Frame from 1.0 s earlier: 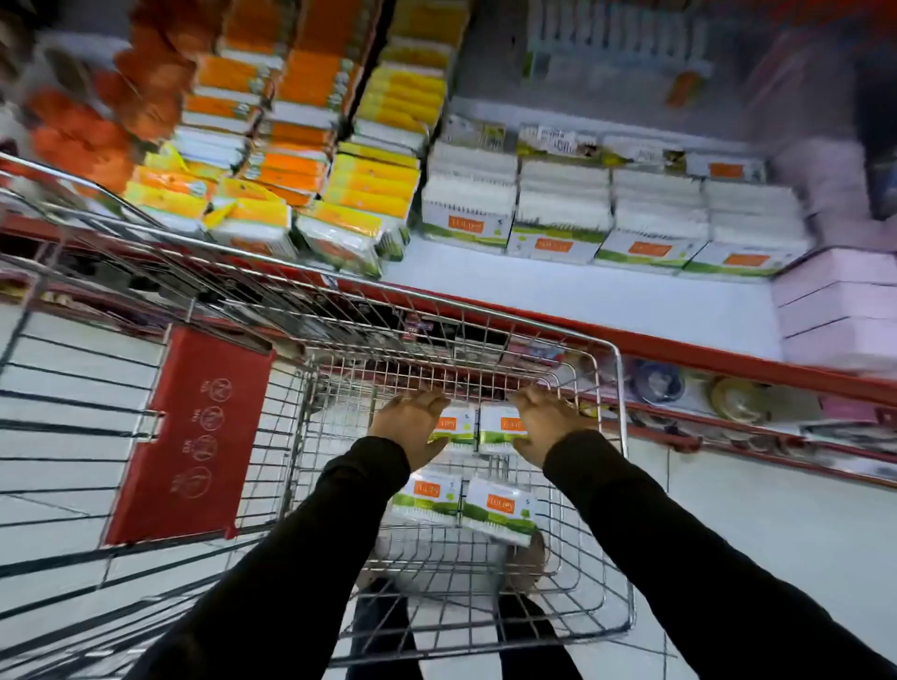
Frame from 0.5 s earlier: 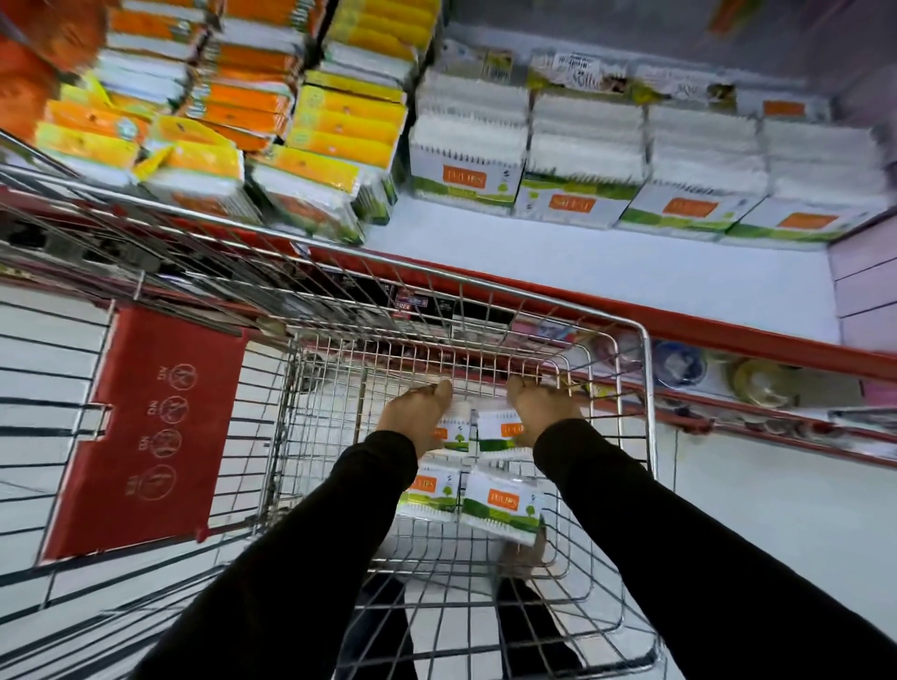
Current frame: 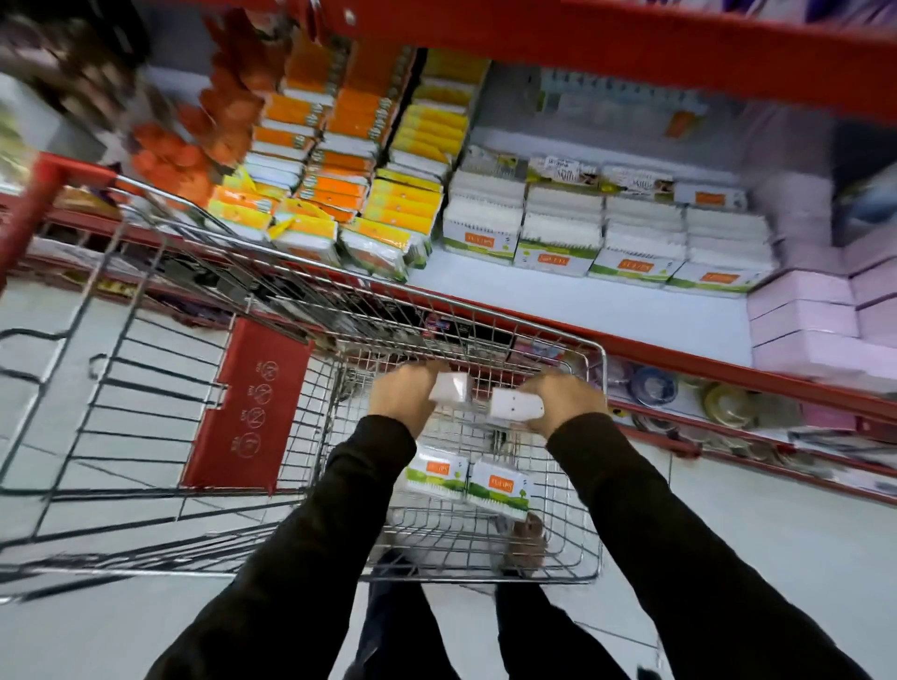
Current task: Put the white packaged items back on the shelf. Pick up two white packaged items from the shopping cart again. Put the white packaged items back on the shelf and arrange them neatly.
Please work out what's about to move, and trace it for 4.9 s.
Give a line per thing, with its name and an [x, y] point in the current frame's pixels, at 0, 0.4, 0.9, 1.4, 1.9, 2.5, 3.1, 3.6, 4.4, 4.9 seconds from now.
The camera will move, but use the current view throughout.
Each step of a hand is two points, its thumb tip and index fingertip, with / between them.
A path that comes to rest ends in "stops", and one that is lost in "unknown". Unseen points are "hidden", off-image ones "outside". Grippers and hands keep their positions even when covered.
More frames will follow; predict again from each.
white Tulips cotton swab pack: [447, 388] [477, 280] [488, 279] [468, 272] stops
white Tulips cotton swab pack: [516, 407] [562, 294] [540, 289] [549, 293] stops
white Tulips cotton swab pack: [436, 472] [436, 472] [436, 472] [436, 472] [444, 483] [484, 414] [711, 312] [682, 304] [658, 274] [656, 274]
white Tulips cotton swab pack: [499, 488] [499, 488] [499, 488] [499, 488] [488, 491] [579, 402] [767, 318] [728, 318] [725, 297] [727, 289]
left hand: [431, 392]/[441, 363] [439, 289]/[474, 251] [459, 271]/[497, 241] [458, 459]/[461, 410] [437, 483]/[436, 457] [467, 419]/[480, 374] [663, 301]/[692, 281] [673, 308]/[671, 258] [645, 267]/[631, 296] [642, 259]/[636, 287]
right hand: [532, 419]/[515, 397] [582, 314]/[571, 266] [561, 299]/[552, 260] [514, 474]/[513, 435] [508, 487]/[506, 462] [606, 429]/[579, 388] [822, 325]/[787, 283] [741, 332]/[753, 293] [810, 292]/[735, 290] [822, 271]/[737, 278]

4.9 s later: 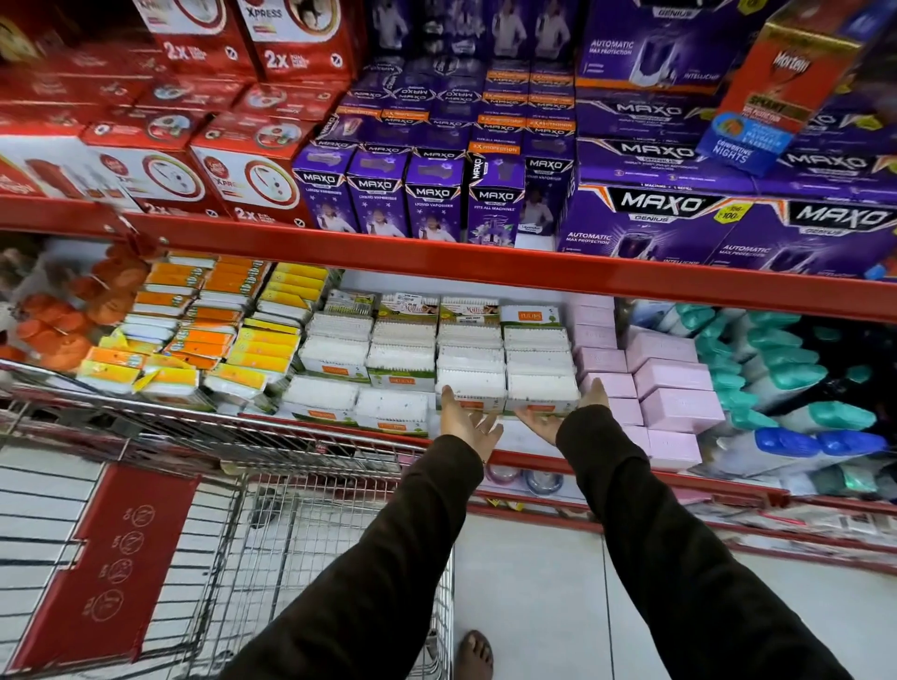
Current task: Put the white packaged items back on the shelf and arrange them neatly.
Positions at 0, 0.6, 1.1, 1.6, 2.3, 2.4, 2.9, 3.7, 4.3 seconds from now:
white Tulips cotton swab pack: [320, 400] [320, 400] [320, 400] [328, 390] [337, 380] [334, 372] [329, 382] stops
white Tulips cotton swab pack: [392, 411] [396, 400] [397, 387] [397, 385] stops
left hand: [449, 381]/[465, 400] [362, 383]/[380, 408] [365, 364]/[382, 389] [290, 377]/[325, 394] [309, 359]/[315, 390] [323, 354]/[285, 361] [370, 365]/[365, 329] [458, 370]/[447, 329] [413, 370]/[401, 332]
right hand: [595, 376]/[546, 383] [520, 385]/[473, 408] [515, 375]/[471, 404] [456, 374]/[415, 405] [429, 375]/[430, 398] [422, 380]/[443, 377] [395, 372]/[410, 336] [504, 368]/[527, 334] [458, 378]/[471, 341]

